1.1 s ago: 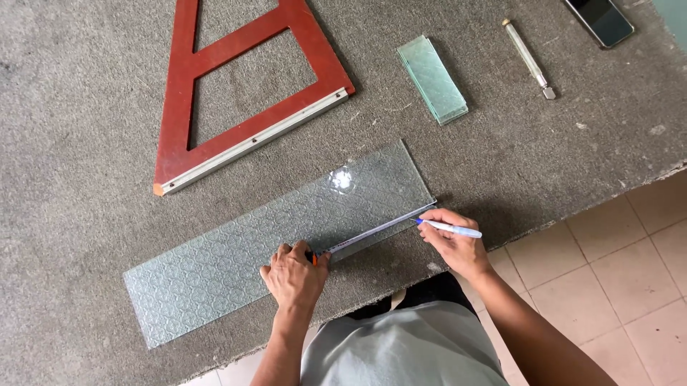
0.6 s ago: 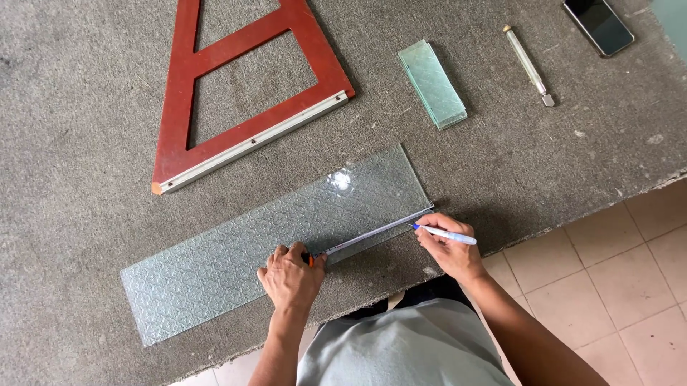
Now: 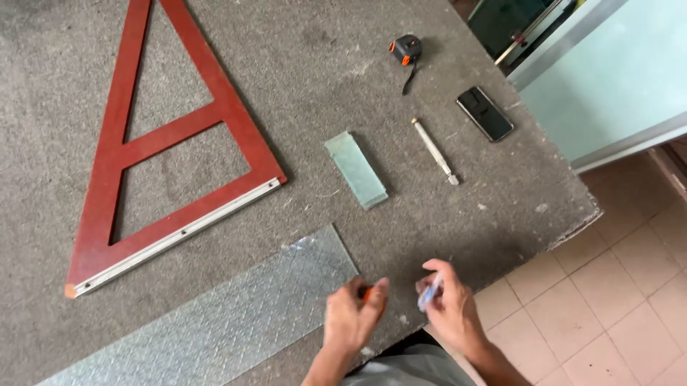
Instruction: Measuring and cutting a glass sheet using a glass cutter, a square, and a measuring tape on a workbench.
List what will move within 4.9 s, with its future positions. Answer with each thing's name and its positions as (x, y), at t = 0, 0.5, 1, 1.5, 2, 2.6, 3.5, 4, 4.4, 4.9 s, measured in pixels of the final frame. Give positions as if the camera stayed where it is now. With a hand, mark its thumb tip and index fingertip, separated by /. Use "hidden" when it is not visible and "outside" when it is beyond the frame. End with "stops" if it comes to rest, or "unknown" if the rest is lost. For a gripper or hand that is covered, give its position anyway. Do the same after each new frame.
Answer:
black and orange tape measure: (363, 293) (431, 235) stops
white and blue marker pen: (430, 292) (431, 178) (416, 176) stops
large red triangular square: (172, 133) (172, 133) (176, 126) (207, 207) (218, 277) (219, 265) (288, 157) stops
silver pen-style glass cutter: (435, 151) (435, 151) (435, 151) (472, 182) (371, 322) (363, 314) outside (594, 188) (538, 192) (607, 189)
left hand: (383, 288)/(372, 304) (410, 231)/(392, 203) (239, 216)/(207, 186) (280, 310)/(257, 276) outside/(265, 348) (280, 374)/(259, 335) (492, 251)/(481, 211) (499, 228)/(483, 173) (500, 226)/(477, 177) (516, 238)/(503, 198)
right hand: (422, 293)/(427, 267) (428, 180)/(430, 196) (422, 149)/(439, 131) (469, 198)/(470, 194) (358, 338)/(355, 340) (352, 322)/(351, 333) outside/(684, 168) (602, 181)/(589, 182) (541, 183)/(528, 187) (608, 189)/(607, 183)

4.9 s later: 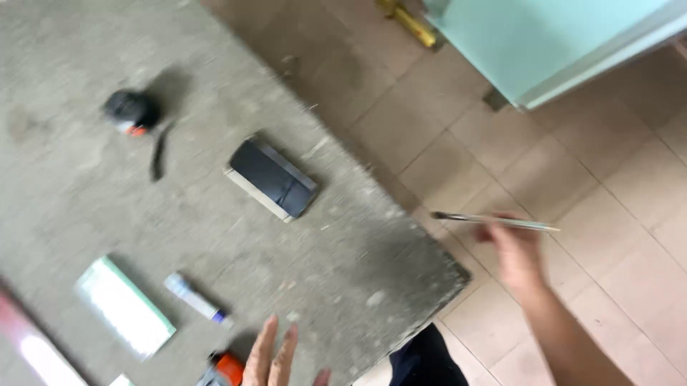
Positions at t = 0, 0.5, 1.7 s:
large red triangular square: (32, 345) (32, 345) outside
silver pen-style glass cutter: (496, 221) (396, 316) outside
left hand: (327, 371)/(293, 330) outside outside
right hand: (493, 226)/(493, 215) (411, 337)/(418, 343) outside

